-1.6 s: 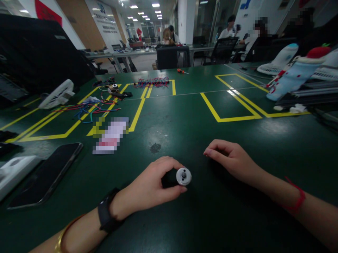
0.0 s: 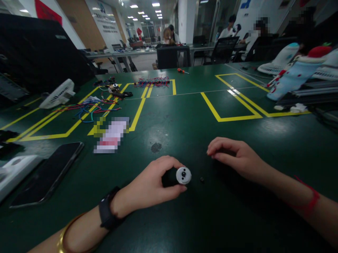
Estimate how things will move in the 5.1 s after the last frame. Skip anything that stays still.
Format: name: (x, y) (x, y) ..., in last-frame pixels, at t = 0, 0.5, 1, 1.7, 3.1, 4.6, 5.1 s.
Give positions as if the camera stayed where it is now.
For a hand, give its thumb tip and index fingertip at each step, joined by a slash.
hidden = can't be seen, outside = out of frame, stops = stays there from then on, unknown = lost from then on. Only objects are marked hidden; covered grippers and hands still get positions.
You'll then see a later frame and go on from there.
tiny dark metal gear: (202, 179) (202, 179) (196, 169) (184, 174) hidden (202, 178) (202, 178)
right hand: (214, 155)/(210, 157) (220, 166)/(215, 164) (200, 172)/(197, 168) (200, 174)/(199, 179) (186, 179)/(179, 175) (210, 156)/(205, 156) (208, 185)/(205, 177)

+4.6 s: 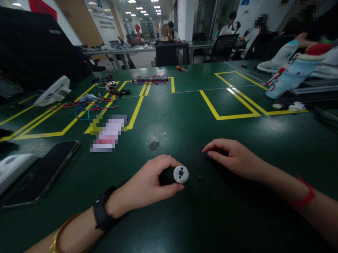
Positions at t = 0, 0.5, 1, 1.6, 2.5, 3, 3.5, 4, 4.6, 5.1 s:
tiny dark metal gear: (200, 177) (200, 177) (182, 172) (182, 172) (181, 172) (182, 172) (185, 164) (198, 177) stops
right hand: (208, 154)/(203, 154) (206, 183)/(203, 175) (189, 174)/(182, 170) (186, 175)/(182, 170) (210, 142)/(208, 150) (198, 167)/(194, 166) (190, 165)/(186, 162) (202, 178)/(199, 177) (211, 143)/(210, 146) (206, 174)/(202, 166)

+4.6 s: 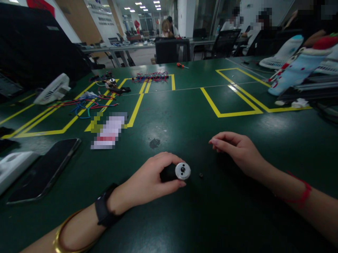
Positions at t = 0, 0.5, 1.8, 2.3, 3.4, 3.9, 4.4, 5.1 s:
tiny dark metal gear: (201, 175) (201, 175) (183, 169) (183, 170) (198, 173) (199, 173) stops
right hand: (212, 140)/(211, 143) (207, 171)/(203, 163) (202, 153)/(205, 167) (214, 137)/(212, 147) (201, 175)/(197, 173) (204, 178)/(197, 174) (218, 133)/(213, 140) (204, 181)/(202, 169)

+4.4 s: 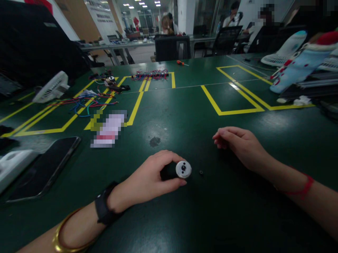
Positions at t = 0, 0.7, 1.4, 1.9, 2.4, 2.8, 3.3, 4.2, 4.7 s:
tiny dark metal gear: (201, 172) (201, 172) (184, 168) (183, 167) (184, 168) (183, 168) (184, 168) (199, 173) (201, 173)
right hand: (219, 131)/(214, 138) (205, 179)/(203, 167) (191, 171)/(184, 167) (205, 154)/(204, 169) (213, 137)/(210, 145) (204, 152)/(203, 157) (189, 171)/(184, 164) (204, 176)/(198, 174) (223, 127)/(220, 133)

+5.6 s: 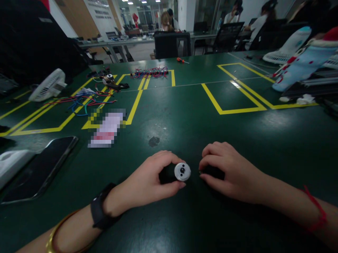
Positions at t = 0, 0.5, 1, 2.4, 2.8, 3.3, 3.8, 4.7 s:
tiny dark metal gear: (201, 172) (184, 169) (183, 170) (183, 169) (189, 158) (199, 172) (201, 172) (180, 168)
right hand: (207, 177)/(203, 171) (192, 170)/(184, 165) (194, 170)/(194, 174) (195, 162)/(187, 158) (193, 160)/(190, 158) (203, 176)/(198, 173) (238, 121)/(227, 128) (186, 172)/(180, 165)

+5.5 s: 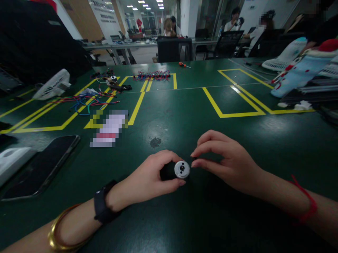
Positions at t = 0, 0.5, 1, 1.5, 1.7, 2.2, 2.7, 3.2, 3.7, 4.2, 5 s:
tiny dark metal gear: (192, 161) (181, 169) (181, 168) (181, 168) (181, 168) (182, 167) (182, 168) (181, 167) (182, 167) (182, 167) (198, 173)
right hand: (193, 164)/(192, 158) (189, 176)/(177, 165) (183, 175)/(179, 171) (183, 169)/(179, 168) (184, 169)/(178, 168) (214, 130)/(208, 151) (222, 133)/(217, 149) (221, 135)/(215, 149) (209, 146)/(207, 157) (198, 168)/(190, 159) (202, 175)/(198, 172)

